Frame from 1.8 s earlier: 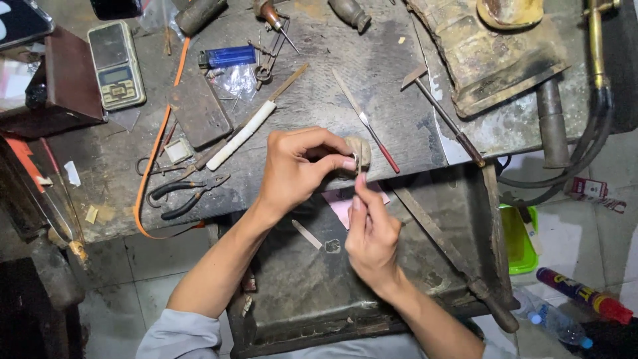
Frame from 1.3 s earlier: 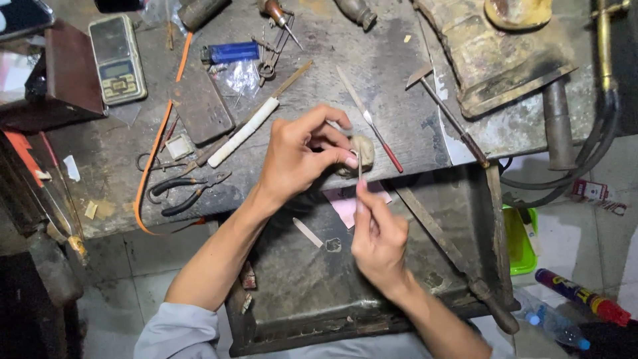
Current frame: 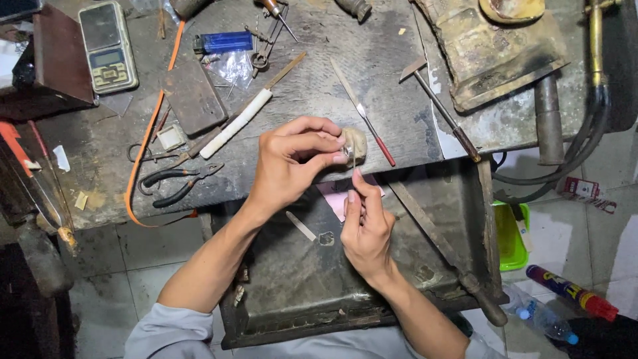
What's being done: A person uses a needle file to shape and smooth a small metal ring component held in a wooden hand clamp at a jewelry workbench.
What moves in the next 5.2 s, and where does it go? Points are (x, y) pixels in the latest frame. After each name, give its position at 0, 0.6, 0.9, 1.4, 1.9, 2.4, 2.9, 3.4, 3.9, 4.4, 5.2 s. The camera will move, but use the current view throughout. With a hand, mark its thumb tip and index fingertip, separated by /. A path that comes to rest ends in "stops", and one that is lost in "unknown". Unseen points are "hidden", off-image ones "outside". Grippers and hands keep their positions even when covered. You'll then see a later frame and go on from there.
right hand: (357, 194)/(353, 174) (357, 192)/(351, 180) (356, 185)/(348, 173) (352, 197)/(344, 187) (358, 182)/(351, 168) (358, 202)/(349, 190) (359, 184)/(351, 175) (354, 203)/(345, 193) (351, 194)/(345, 182) (354, 200)/(348, 186) (357, 195)/(350, 181)

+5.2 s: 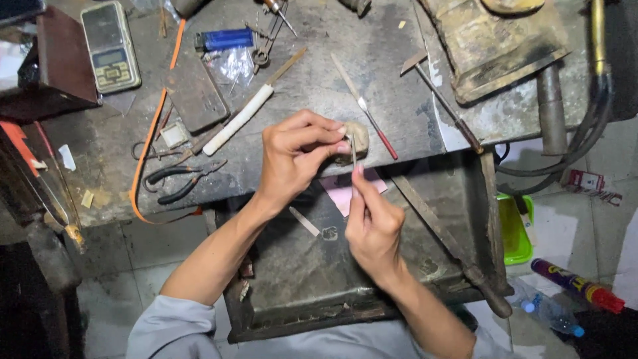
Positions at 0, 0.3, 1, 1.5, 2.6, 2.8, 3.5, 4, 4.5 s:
small steel needle file: (354, 153) (355, 154) (357, 151) (351, 133) (348, 129) (355, 149) (357, 150) (350, 131) (375, 148)
right hand: (359, 187)/(351, 174) (361, 196)/(354, 181) (367, 194)/(358, 179) (365, 172)/(353, 160) (364, 169)/(351, 156) (368, 186)/(356, 171) (368, 190)/(357, 176) (365, 174)/(352, 161) (379, 161)/(371, 140)

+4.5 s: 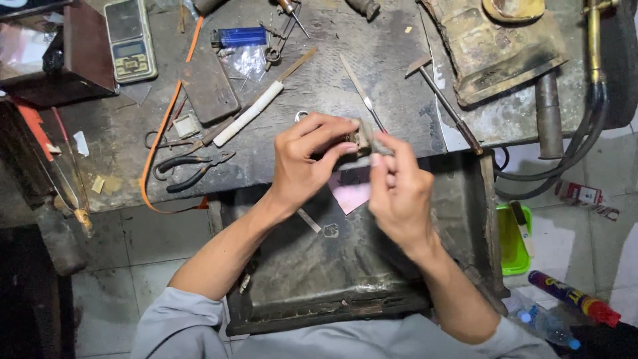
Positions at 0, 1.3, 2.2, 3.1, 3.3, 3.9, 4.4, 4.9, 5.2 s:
small steel needle file: (380, 147) hidden (372, 146) (383, 138) (376, 142) (370, 131) (371, 136) (373, 143) (371, 148)
small silver ring: (356, 137) (341, 122) (348, 126) (368, 132) stops
left hand: (359, 142)/(357, 130) (347, 129)/(333, 122) (350, 133)/(337, 95) (374, 140)/(370, 109) (371, 145)/(375, 116) (367, 140)/(378, 122) stops
right hand: (383, 160)/(376, 139) (410, 181)/(401, 173) (386, 172)/(380, 170) (396, 167)/(390, 148) (387, 163)/(377, 149) (385, 156)/(376, 147) (382, 160)/(376, 148) (382, 169)/(378, 155) (381, 173)/(378, 159)

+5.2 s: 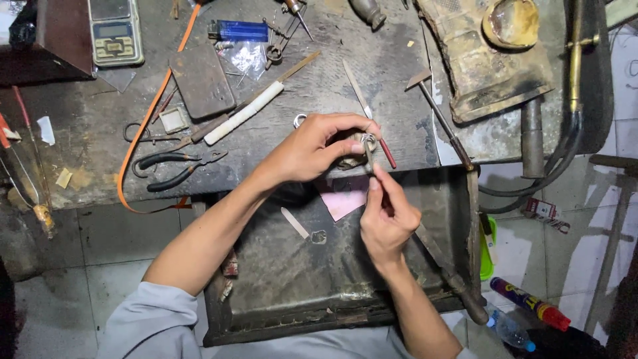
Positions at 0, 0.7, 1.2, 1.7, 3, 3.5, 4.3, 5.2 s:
small steel needle file: (370, 157) (368, 154) (374, 141) (369, 158) (368, 159) (367, 150) (368, 148) (369, 161)
right hand: (378, 182)/(376, 168) (373, 177)/(374, 163) (381, 168)/(381, 153) (374, 183)/(374, 171) (374, 186)/(373, 173) (373, 176)/(372, 165) (375, 178)/(372, 167) (373, 192)/(371, 180)

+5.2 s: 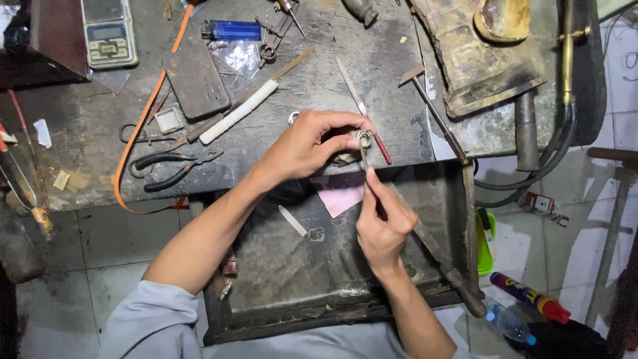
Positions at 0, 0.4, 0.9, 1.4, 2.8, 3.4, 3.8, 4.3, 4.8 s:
small steel needle file: (364, 158) (363, 151) (360, 143) (364, 159) (364, 148) (361, 160) (362, 144) (366, 151) (367, 139)
left hand: (362, 145)/(372, 127) (364, 145)/(373, 127) (363, 147)/(373, 129) (363, 145)/(373, 127) (363, 145)/(372, 127) (361, 156)/(371, 135) (367, 157)/(373, 130) (366, 151)/(372, 132) (367, 151)/(375, 133)
right hand: (368, 188)/(366, 176) (369, 179)/(367, 168) (367, 174)/(364, 163) (371, 186)/(367, 177) (371, 173)/(368, 163) (365, 176)/(362, 166) (372, 166)/(369, 156) (372, 172)/(369, 162) (376, 162)/(374, 152)

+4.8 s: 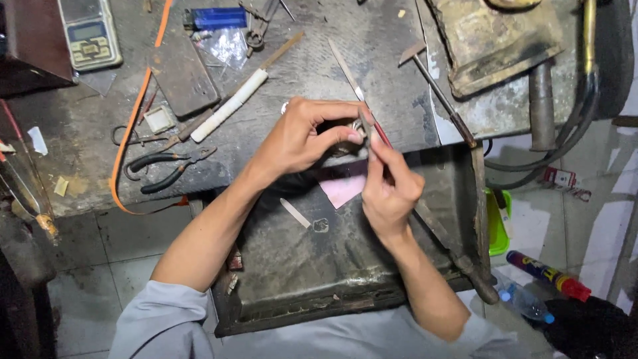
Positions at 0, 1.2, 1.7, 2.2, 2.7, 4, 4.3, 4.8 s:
small steel needle file: (365, 126) (365, 136) (365, 137) (364, 130) (365, 117) (367, 134) (365, 139) (364, 126)
right hand: (376, 150)/(373, 140) (373, 157)/(369, 146) (373, 156)/(371, 147) (372, 151)/(370, 141) (375, 143)/(374, 130) (372, 157)/(369, 146) (369, 160)/(365, 153) (369, 154)/(364, 144)

